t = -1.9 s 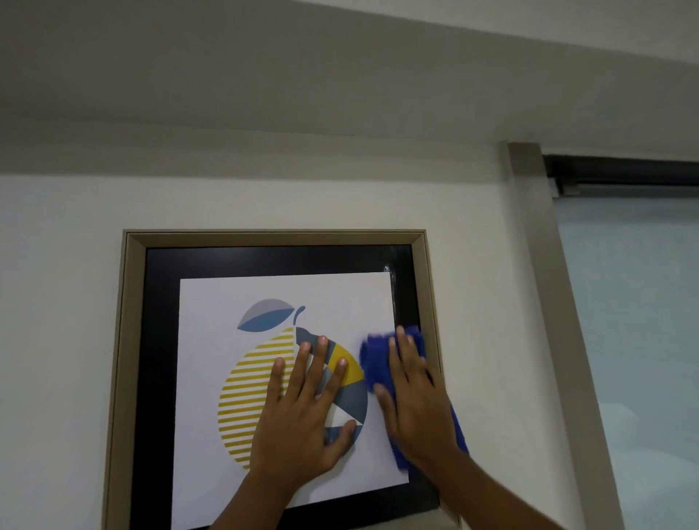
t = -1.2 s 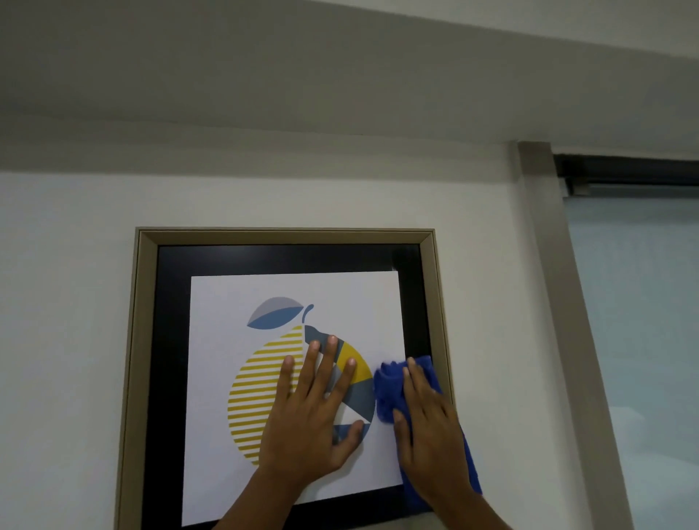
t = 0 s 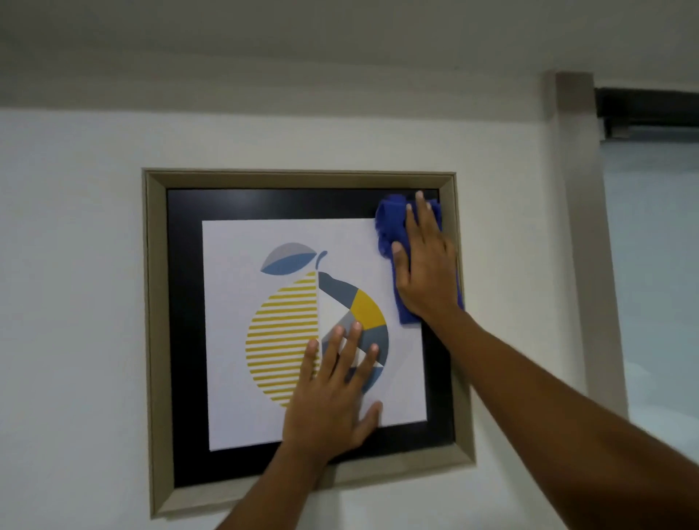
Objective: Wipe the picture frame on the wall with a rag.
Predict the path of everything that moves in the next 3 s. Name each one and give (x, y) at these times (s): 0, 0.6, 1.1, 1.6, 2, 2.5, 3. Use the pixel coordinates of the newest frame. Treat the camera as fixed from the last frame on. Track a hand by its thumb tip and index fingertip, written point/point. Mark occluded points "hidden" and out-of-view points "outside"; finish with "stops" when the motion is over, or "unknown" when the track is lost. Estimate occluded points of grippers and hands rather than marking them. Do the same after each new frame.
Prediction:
blue rag: (413, 254) (423, 374) (415, 262) (426, 388) (415, 246) (440, 407) outside
left hand: (377, 400)/(369, 344) (375, 406)/(366, 347) (376, 408)/(366, 352) (374, 407)/(368, 347) (376, 400)/(370, 343) (404, 427)/(386, 363) outside
right hand: (399, 241)/(413, 207) (404, 357)/(420, 319) (406, 255)/(415, 227) (420, 362)/(432, 321) (408, 252)/(426, 222) (435, 408)/(446, 370) outside

